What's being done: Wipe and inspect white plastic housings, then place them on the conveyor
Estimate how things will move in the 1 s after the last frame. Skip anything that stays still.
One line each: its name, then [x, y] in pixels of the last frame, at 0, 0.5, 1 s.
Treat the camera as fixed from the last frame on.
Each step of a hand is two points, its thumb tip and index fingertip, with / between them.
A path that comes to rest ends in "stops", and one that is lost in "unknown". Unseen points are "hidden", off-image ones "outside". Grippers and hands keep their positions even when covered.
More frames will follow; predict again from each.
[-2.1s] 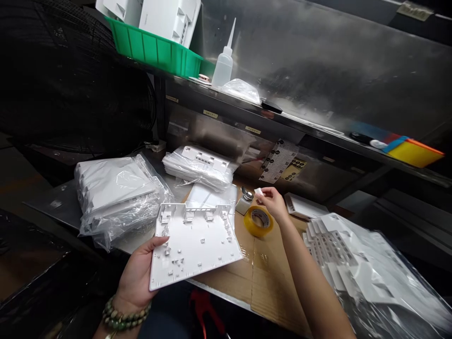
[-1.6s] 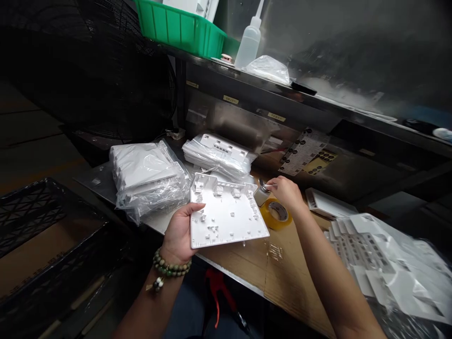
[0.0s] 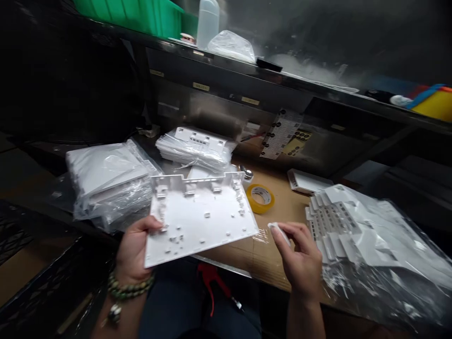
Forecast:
white plastic housing: [201, 217] [193, 225] [191, 238]
small white wipe: [277, 231] [263, 244] [280, 221]
left hand: [165, 229]/[171, 203] [160, 235]/[157, 205] [153, 245]/[151, 215]
right hand: [271, 233]/[272, 230] [263, 245]/[261, 240] [278, 222]/[276, 218]

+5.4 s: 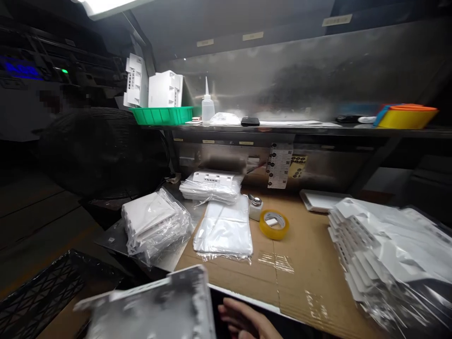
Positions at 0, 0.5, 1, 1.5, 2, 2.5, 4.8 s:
white plastic housing: hidden [324, 291] [328, 292] [317, 292] [312, 291] [302, 294] [293, 267]
clear plastic bag: [225, 226] [224, 224] [226, 230] [227, 229] [226, 229] [226, 229] [292, 266]

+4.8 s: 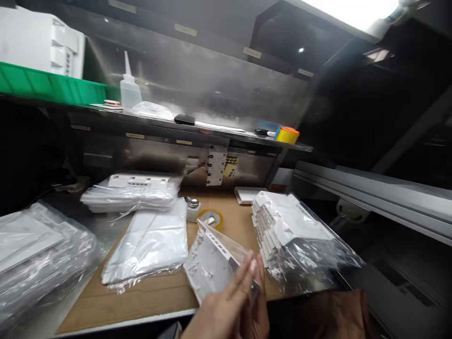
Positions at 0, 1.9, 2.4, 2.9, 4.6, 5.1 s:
white plastic housing: [215, 264] [240, 224] stops
white plastic housing: hidden [410, 166] [300, 206] [177, 266] [115, 293] [119, 291]
small white wipe: [210, 220] [210, 220] [210, 220] [210, 220] [208, 237] [179, 262]
clear plastic bag: [218, 262] [240, 226] stops
right hand: [246, 285]/[251, 265] [412, 174]/[421, 175] [386, 221]/[368, 210] [235, 256]/[234, 242] [204, 239]/[205, 232] [179, 266]/[178, 260]

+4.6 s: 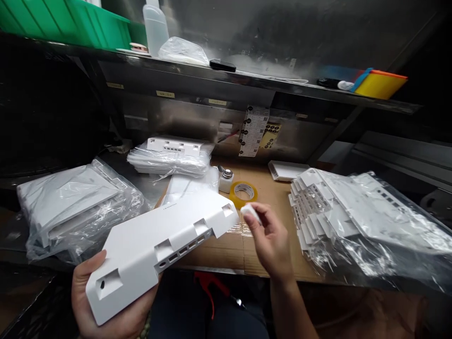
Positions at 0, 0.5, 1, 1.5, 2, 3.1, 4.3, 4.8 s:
white plastic housing: [162, 247] [166, 247] [170, 247] [173, 241] [173, 238] [179, 232] [185, 233] [184, 240]
small white wipe: [249, 212] [220, 233] [209, 240] [195, 255] [153, 292] [185, 262] [148, 298] [275, 230]
right hand: [247, 214]/[246, 206] [221, 238]/[221, 232] [208, 244]/[207, 238] [195, 257]/[193, 251] [161, 294]/[157, 289] [179, 266]/[178, 259] [171, 291]/[160, 285] [278, 226]/[275, 225]

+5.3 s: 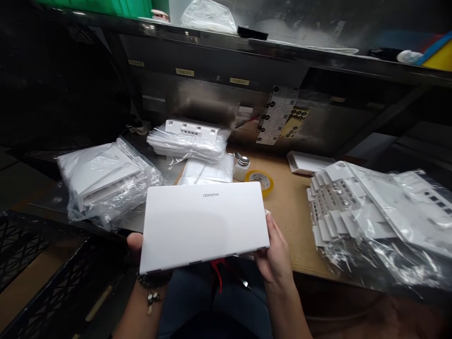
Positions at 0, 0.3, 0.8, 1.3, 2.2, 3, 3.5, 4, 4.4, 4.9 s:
white plastic housing: [205, 224] [213, 222] [216, 223] [237, 223] [211, 212] [191, 216] [196, 228] [202, 244] [218, 239] [219, 241]
small white wipe: [268, 216] [272, 215] [287, 214] [300, 222] [183, 264] [271, 225] [268, 221] [261, 195] [236, 195] [222, 189]
right hand: [268, 214]/[259, 211] [275, 213]/[266, 212] [300, 209]/[288, 214] [307, 214]/[292, 229] [193, 269]/[185, 264] [271, 226]/[269, 223] [268, 222]/[266, 219] [263, 196]/[261, 192] [241, 201]/[240, 196] [227, 188]/[226, 183]

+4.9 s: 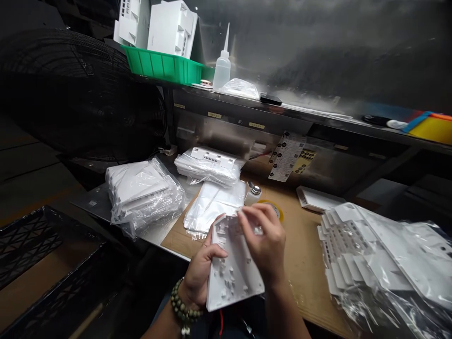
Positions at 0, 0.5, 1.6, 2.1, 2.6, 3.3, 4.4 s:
white plastic housing: [233, 264] [202, 251] [73, 325] [106, 325] [82, 314] [228, 297] [259, 290]
small white wipe: [240, 214] [265, 210] [269, 214] stops
red air blow gun: [220, 322] [220, 322] outside outside [209, 328] hidden [228, 321]
left hand: [226, 253]/[221, 219] [157, 232]/[184, 221] outside/[110, 321] outside/[71, 335] outside/[65, 327] [198, 242]/[204, 242] [222, 226]/[217, 219]
right hand: [246, 213]/[245, 209] [265, 209]/[271, 208] outside outside outside [274, 286]/[256, 279] [306, 287]/[285, 276]

